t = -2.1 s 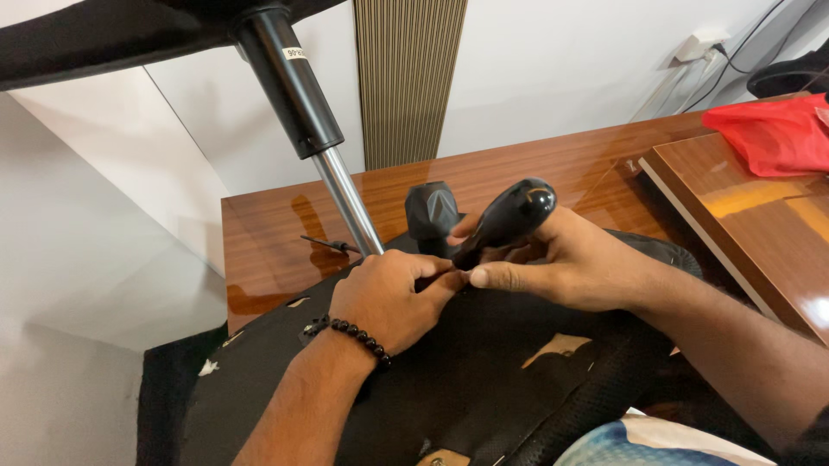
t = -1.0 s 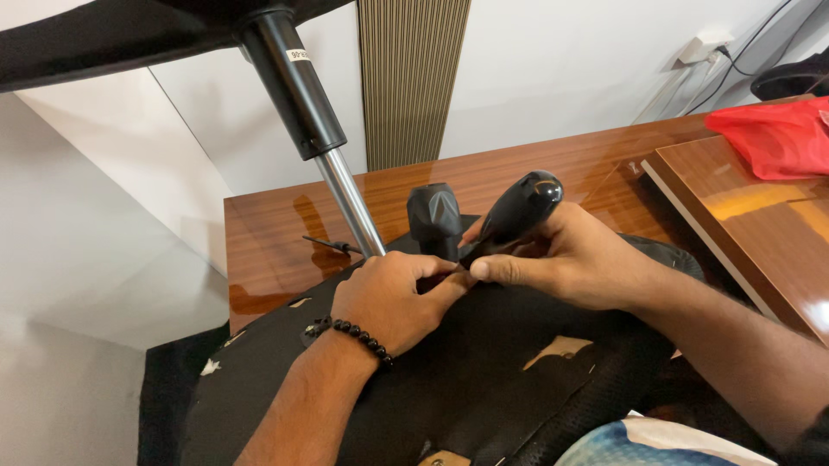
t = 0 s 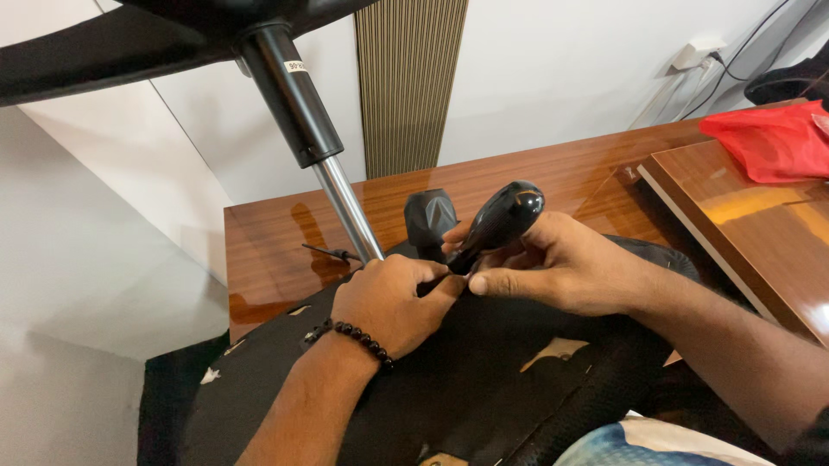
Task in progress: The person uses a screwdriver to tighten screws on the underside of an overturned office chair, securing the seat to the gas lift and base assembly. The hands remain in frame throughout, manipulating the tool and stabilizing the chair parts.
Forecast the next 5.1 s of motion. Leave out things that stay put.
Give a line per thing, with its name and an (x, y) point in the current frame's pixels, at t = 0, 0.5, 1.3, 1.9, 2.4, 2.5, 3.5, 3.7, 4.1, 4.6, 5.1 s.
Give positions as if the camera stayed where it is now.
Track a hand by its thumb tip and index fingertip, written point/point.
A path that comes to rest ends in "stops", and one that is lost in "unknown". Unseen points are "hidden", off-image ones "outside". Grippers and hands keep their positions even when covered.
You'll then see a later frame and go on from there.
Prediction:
black-handled screwdriver: (496, 225) (492, 233) (507, 227) (511, 229) (511, 231) (515, 238) (500, 232) (501, 227) (498, 230) (507, 239) (504, 227)
right hand: (482, 289)/(456, 246) (478, 280)/(454, 254) (481, 283)/(459, 255) (479, 285)/(468, 256) (479, 283)/(458, 248) (479, 287)/(455, 255) (479, 287)/(467, 257) (480, 290)/(458, 250) (478, 284)/(453, 254) (479, 292)/(463, 258) (484, 279)/(473, 251)

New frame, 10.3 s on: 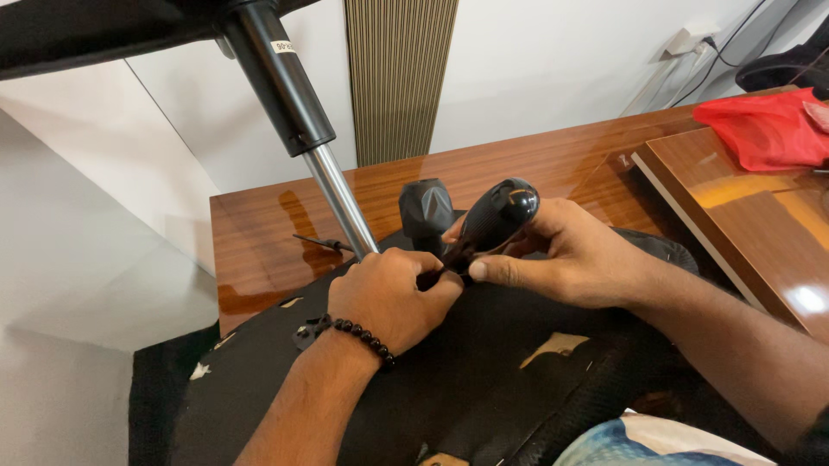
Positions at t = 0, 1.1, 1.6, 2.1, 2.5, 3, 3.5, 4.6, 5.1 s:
black-handled screwdriver: (491, 223) (506, 209) (513, 207) (508, 206) (507, 214) (506, 202) (501, 205) (501, 215) (506, 199)
right hand: (481, 274)/(457, 242) (470, 268)/(457, 242) (471, 265)/(461, 238) (478, 266)/(459, 228) (474, 270)/(464, 245) (481, 265)/(471, 240) (477, 260)/(464, 237) (477, 269)/(464, 240) (478, 258)/(463, 222)

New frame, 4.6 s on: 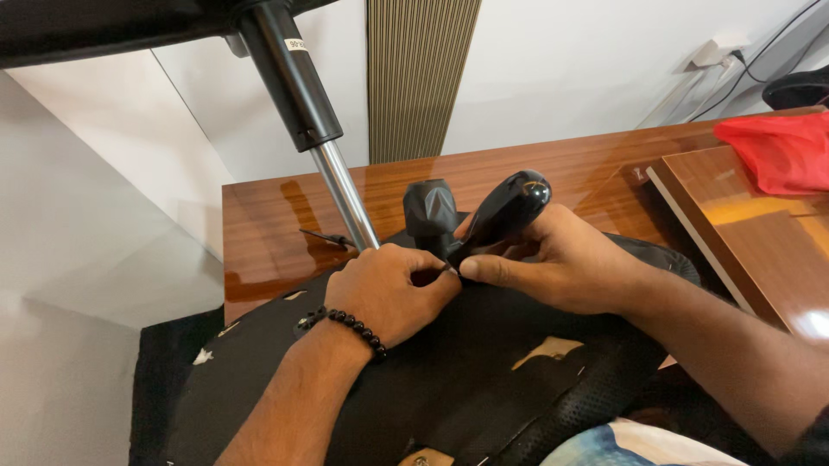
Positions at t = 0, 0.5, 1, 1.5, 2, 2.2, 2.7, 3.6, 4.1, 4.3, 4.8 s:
black-handled screwdriver: (500, 216) (506, 201) (506, 229) (493, 249) (496, 243) (494, 231) (492, 224) (496, 211) (490, 227) (488, 212) (481, 209)
right hand: (474, 269)/(463, 240) (474, 258)/(462, 221) (463, 282)/(456, 256) (461, 293)/(436, 264) (467, 290)/(451, 261) (464, 284)/(451, 246) (463, 277)/(447, 245) (463, 264)/(449, 231) (461, 273)/(440, 251) (454, 264)/(442, 236) (463, 257)/(435, 237)

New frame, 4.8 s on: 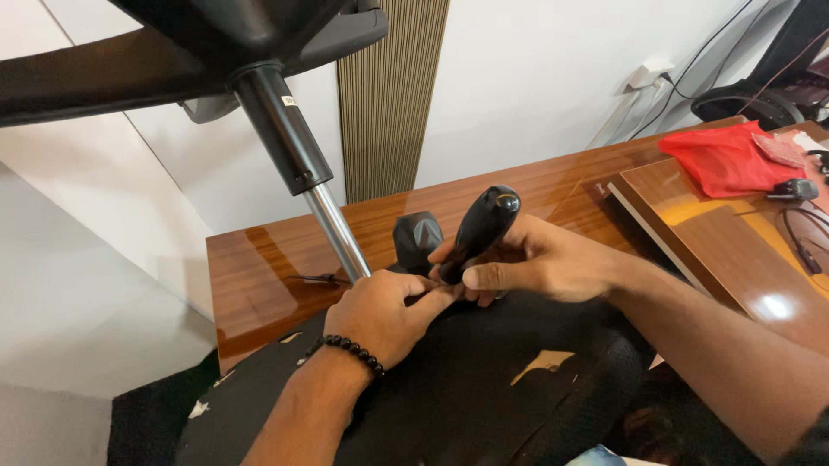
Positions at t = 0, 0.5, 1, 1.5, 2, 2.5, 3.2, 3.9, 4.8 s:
black-handled screwdriver: (481, 233) (481, 232) (476, 243) (476, 229) (470, 238) (484, 239) (471, 225) (475, 217) (480, 220)
left hand: (460, 291)/(442, 309) (452, 304)/(437, 304) (453, 309)/(438, 308) (453, 300)/(436, 305) (451, 303)/(433, 305) (452, 302)/(437, 302) (445, 291)/(437, 295) (442, 288)/(434, 296) (446, 283)/(439, 289)
right hand: (468, 279)/(437, 262) (470, 289)/(445, 259) (467, 293)/(440, 269) (462, 290)/(441, 260) (464, 290)/(445, 265) (458, 291)/(441, 263) (463, 282)/(440, 252) (452, 275)/(440, 251) (456, 276)/(459, 255)

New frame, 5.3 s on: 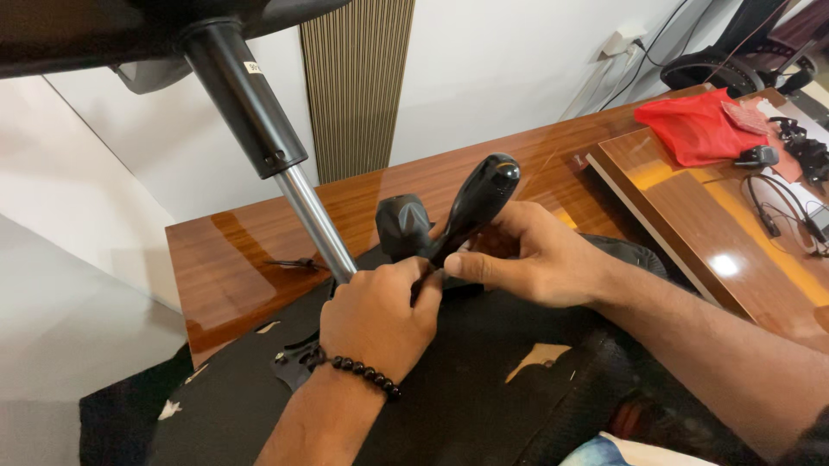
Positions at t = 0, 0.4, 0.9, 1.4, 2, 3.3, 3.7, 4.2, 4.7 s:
right hand: (455, 268)/(445, 247) (451, 274)/(429, 240) (450, 268)/(440, 245) (449, 265)/(447, 248) (449, 267)/(447, 248) (444, 272)/(442, 252) (444, 270)/(440, 247) (448, 270)/(432, 243) (450, 275)/(437, 239)

